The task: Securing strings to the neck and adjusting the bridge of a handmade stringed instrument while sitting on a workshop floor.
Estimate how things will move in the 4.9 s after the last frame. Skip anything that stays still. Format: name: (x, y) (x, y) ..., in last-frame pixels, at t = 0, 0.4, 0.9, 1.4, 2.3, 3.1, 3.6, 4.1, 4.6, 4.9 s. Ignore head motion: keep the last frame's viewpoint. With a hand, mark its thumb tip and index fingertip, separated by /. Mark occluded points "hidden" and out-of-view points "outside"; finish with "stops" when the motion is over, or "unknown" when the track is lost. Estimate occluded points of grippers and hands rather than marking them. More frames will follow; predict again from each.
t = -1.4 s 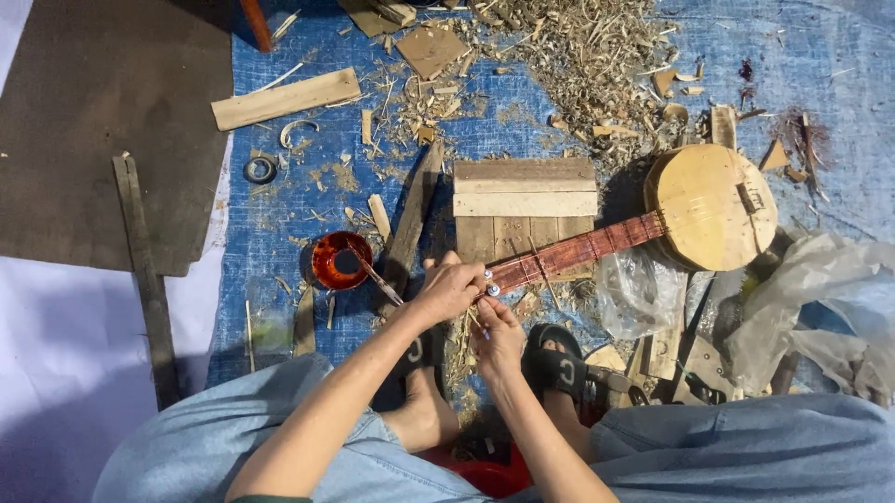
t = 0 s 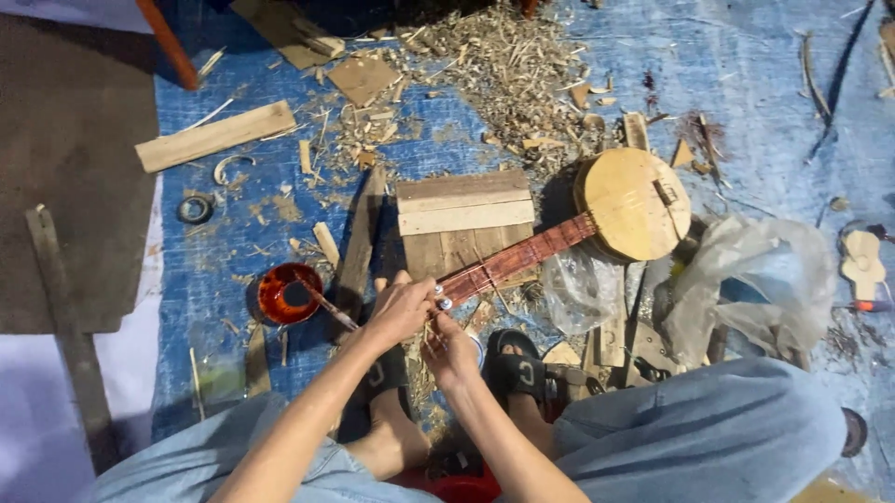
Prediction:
thin instrument string: (434, 316) (431, 320) (452, 324) (476, 312) (478, 336) (455, 329) (461, 315) (472, 323) (478, 329) (496, 331)
right hand: (440, 310)/(441, 317) (436, 315)/(437, 317) (460, 328)/(462, 322) (479, 323)/(489, 296) (492, 360)/(484, 336) (462, 339)/(464, 335) (461, 323)/(465, 303) (483, 337)/(477, 330) (504, 354)/(494, 325) (521, 325)/(513, 316)

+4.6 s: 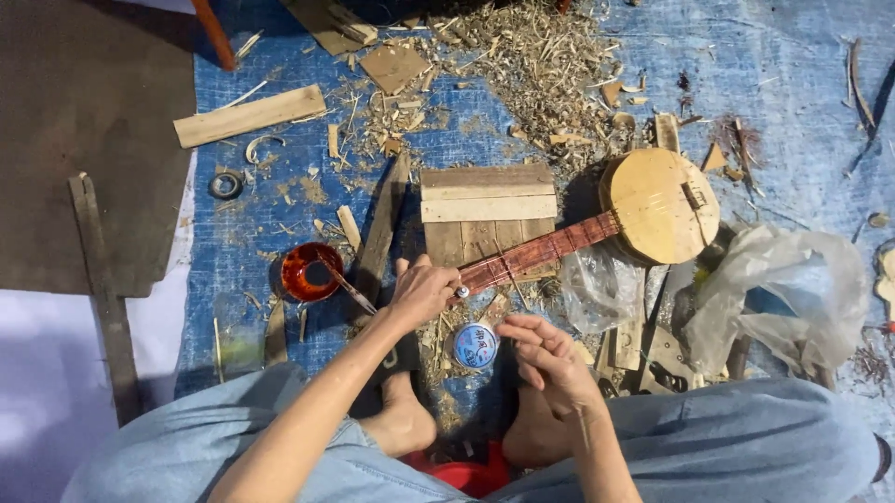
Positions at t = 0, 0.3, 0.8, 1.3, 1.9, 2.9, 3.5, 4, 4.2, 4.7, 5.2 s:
thin instrument string: (496, 321) (513, 325) (474, 320) (461, 319) (460, 311) (457, 296) (453, 291) hidden hidden hidden hidden
right hand: (521, 348)/(513, 319) (539, 322)/(531, 312) (477, 326)/(479, 325) (455, 327)/(461, 331) (459, 319)/(467, 320) (457, 304)/(453, 302) (449, 299)/(447, 298) (451, 295)/(456, 294) (450, 295)/(454, 297) (458, 297)/(458, 294) (448, 300)/(447, 295)

